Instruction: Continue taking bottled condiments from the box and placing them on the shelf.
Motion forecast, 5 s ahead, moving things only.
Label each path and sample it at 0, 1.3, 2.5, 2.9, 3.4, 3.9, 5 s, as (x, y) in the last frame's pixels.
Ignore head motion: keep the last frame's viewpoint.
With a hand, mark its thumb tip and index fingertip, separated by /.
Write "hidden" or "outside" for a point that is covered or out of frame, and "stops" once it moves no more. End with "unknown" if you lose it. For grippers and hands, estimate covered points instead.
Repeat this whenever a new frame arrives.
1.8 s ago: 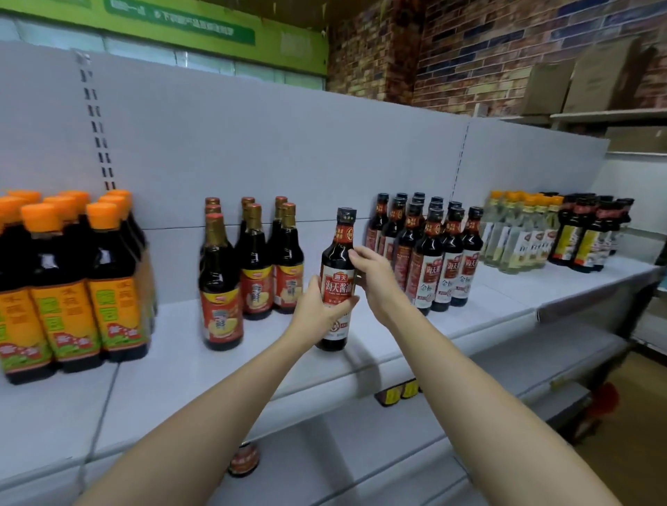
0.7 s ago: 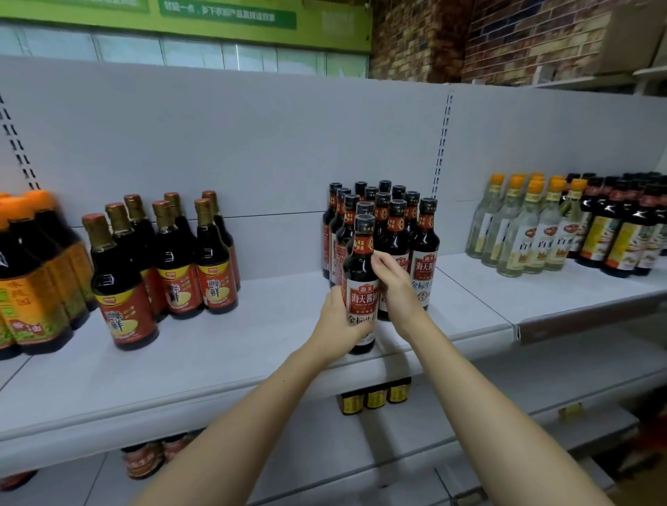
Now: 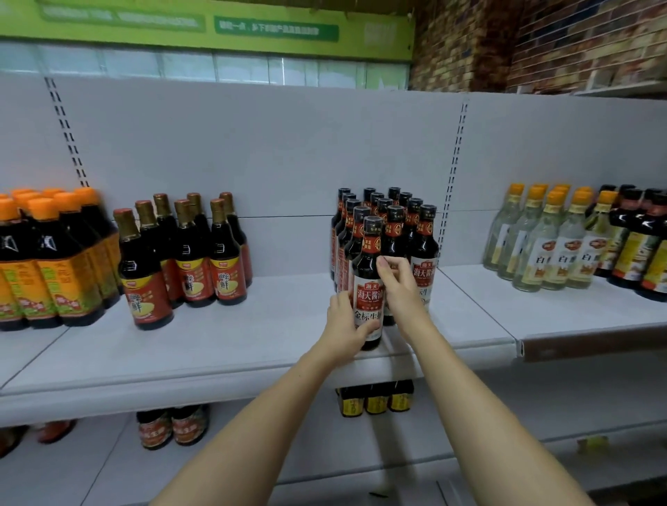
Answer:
left hand: (377, 320)/(361, 296) (247, 347)/(251, 352) outside outside unknown
right hand: (379, 257)/(376, 260) (308, 332)/(307, 351) outside outside outside outside outside

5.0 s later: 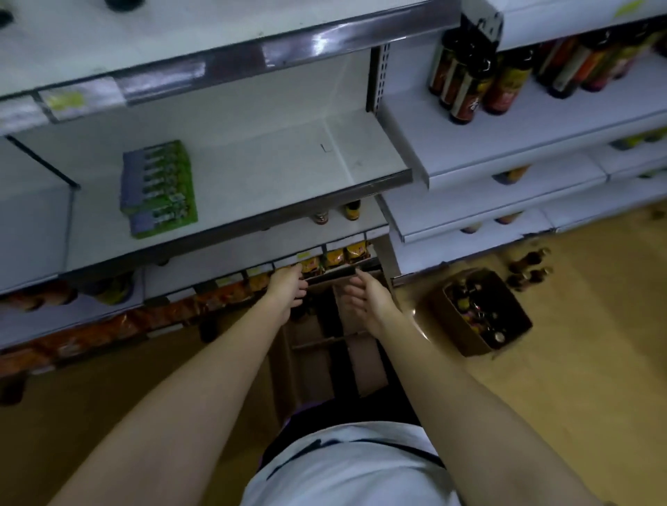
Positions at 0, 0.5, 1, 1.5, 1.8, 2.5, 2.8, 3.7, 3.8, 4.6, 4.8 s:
gold-necked soy sauce bottle with red and yellow label: (298, 311) (298, 311) (298, 311) (298, 311) (298, 311) (297, 314) (314, 311) (428, 197) (441, 191) outside outside
left hand: (298, 265)/(301, 275) (259, 298)/(261, 303) (287, 269)/(286, 275) (293, 295)/(292, 298) (291, 304)/(292, 301) (299, 308)/(299, 306) (313, 298)/(311, 295) (474, 122)/(416, 145) (518, 86)/(435, 123) outside outside
right hand: (354, 274)/(345, 284) (324, 302)/(320, 308) (320, 309)/(315, 308) (306, 312)/(305, 313) (304, 314)/(303, 313) (310, 325)/(306, 324) (325, 313)/(328, 311) (374, 207)/(424, 188) (385, 197)/(438, 177) outside outside

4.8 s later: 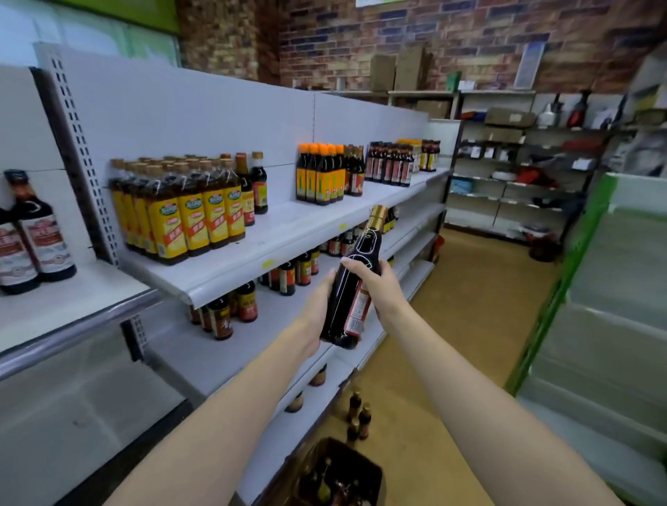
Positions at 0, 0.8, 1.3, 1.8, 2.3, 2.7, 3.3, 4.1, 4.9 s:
gold-necked soy sauce bottle with red and yellow label: (354, 284) (405, 236) (418, 215) (415, 183) (396, 169) (383, 173) (377, 173) (371, 171) (365, 172)
left hand: (337, 269)/(362, 292) (400, 223)/(411, 243) (409, 208)/(416, 219) (404, 180)/(412, 189) (388, 166)/(393, 174) (374, 173)/(380, 174) (371, 178)/(372, 183) (374, 177)/(375, 183) (365, 173)/(351, 169)
right hand: (342, 261)/(355, 261) (408, 199)/(405, 213) (423, 186)/(418, 195) (418, 158)/(412, 166) (399, 150)/(397, 157) (382, 158)/(380, 164) (379, 158)/(375, 160) (369, 166)/(364, 164) (367, 168)/(362, 163)

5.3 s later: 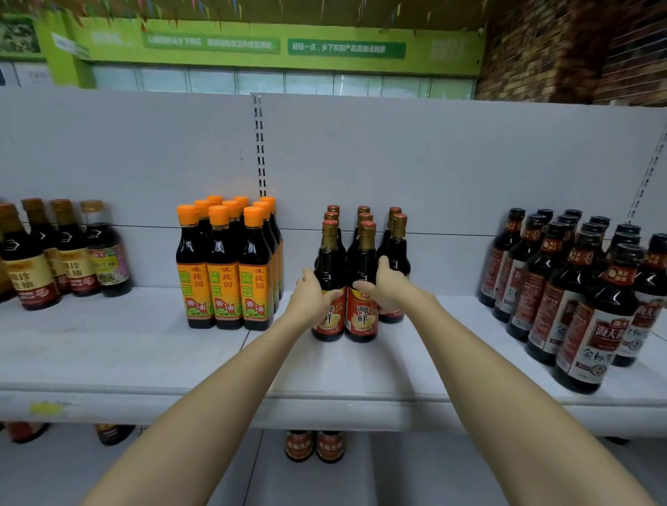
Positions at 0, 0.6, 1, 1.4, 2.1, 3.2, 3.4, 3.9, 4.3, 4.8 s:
left hand: (339, 290)/(317, 279) (340, 287)/(324, 267) (341, 292)/(315, 275) (364, 298)/(355, 303) (369, 300)/(370, 299) (334, 327)/(315, 317) (332, 327)/(316, 316) (307, 333)/(301, 334) (191, 338)/(195, 345) outside
right hand: (355, 281)/(382, 260) (357, 295)/(375, 270) (361, 301)/(383, 273) (386, 312)/(387, 301) (388, 311)/(386, 301) (352, 326)/(374, 320) (355, 325)/(370, 322) (351, 340)/(357, 332) (215, 342)/(218, 347) outside

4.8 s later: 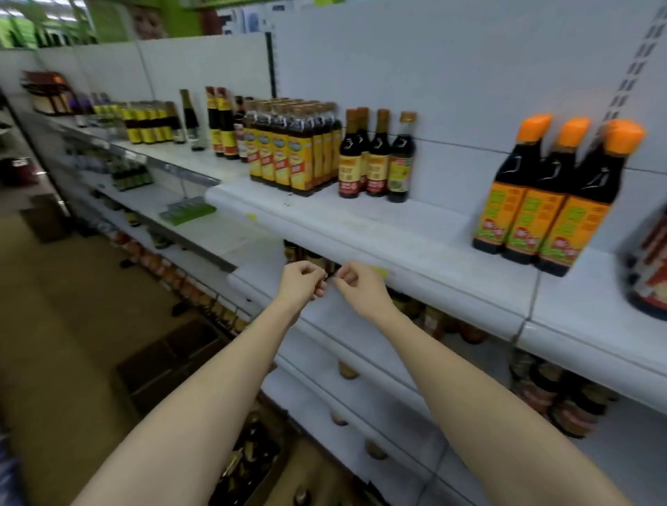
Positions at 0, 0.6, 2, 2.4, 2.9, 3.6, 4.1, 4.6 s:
left hand: (318, 274)/(322, 282) (255, 367)/(262, 371) (162, 347)/(167, 349) (188, 321)/(190, 324) (199, 320)/(201, 323) (170, 328)/(170, 331) (137, 314)/(138, 316) (119, 287)/(120, 289)
right hand: (336, 277)/(339, 281) (283, 361)/(286, 364) (185, 356)/(188, 355) (203, 340)/(210, 341) (196, 333)/(202, 336) (173, 341)/(179, 343) (146, 324)/(150, 323) (120, 296)/(128, 297)

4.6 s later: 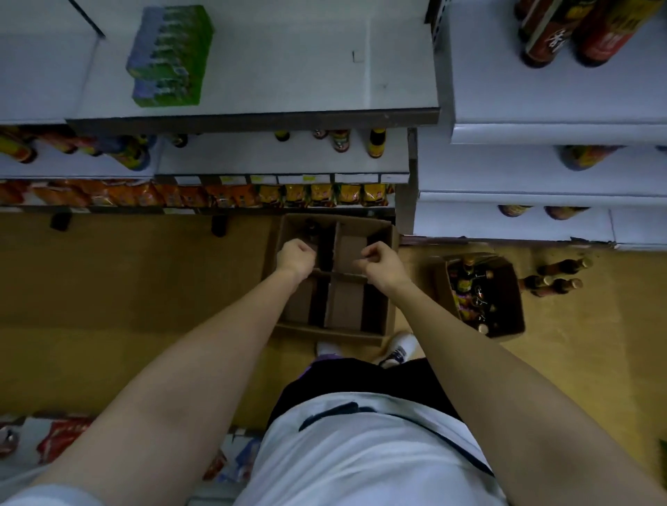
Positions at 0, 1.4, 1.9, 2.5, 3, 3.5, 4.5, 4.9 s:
black-capped soy sauce bottle with red and white label: (312, 232) (312, 232) (312, 228) (305, 235) (337, 221) (358, 158) outside outside
left hand: (306, 251)/(314, 254) (282, 204)/(284, 205) (306, 225)/(311, 221) (306, 228)/(310, 225) (333, 209)/(323, 211) (370, 99)/(353, 109) outside outside
right hand: (356, 261)/(362, 255) (297, 226)/(305, 227) (305, 227)/(314, 228) (302, 243)/(311, 241) (311, 220)/(337, 211) (314, 139)/(354, 125) unknown

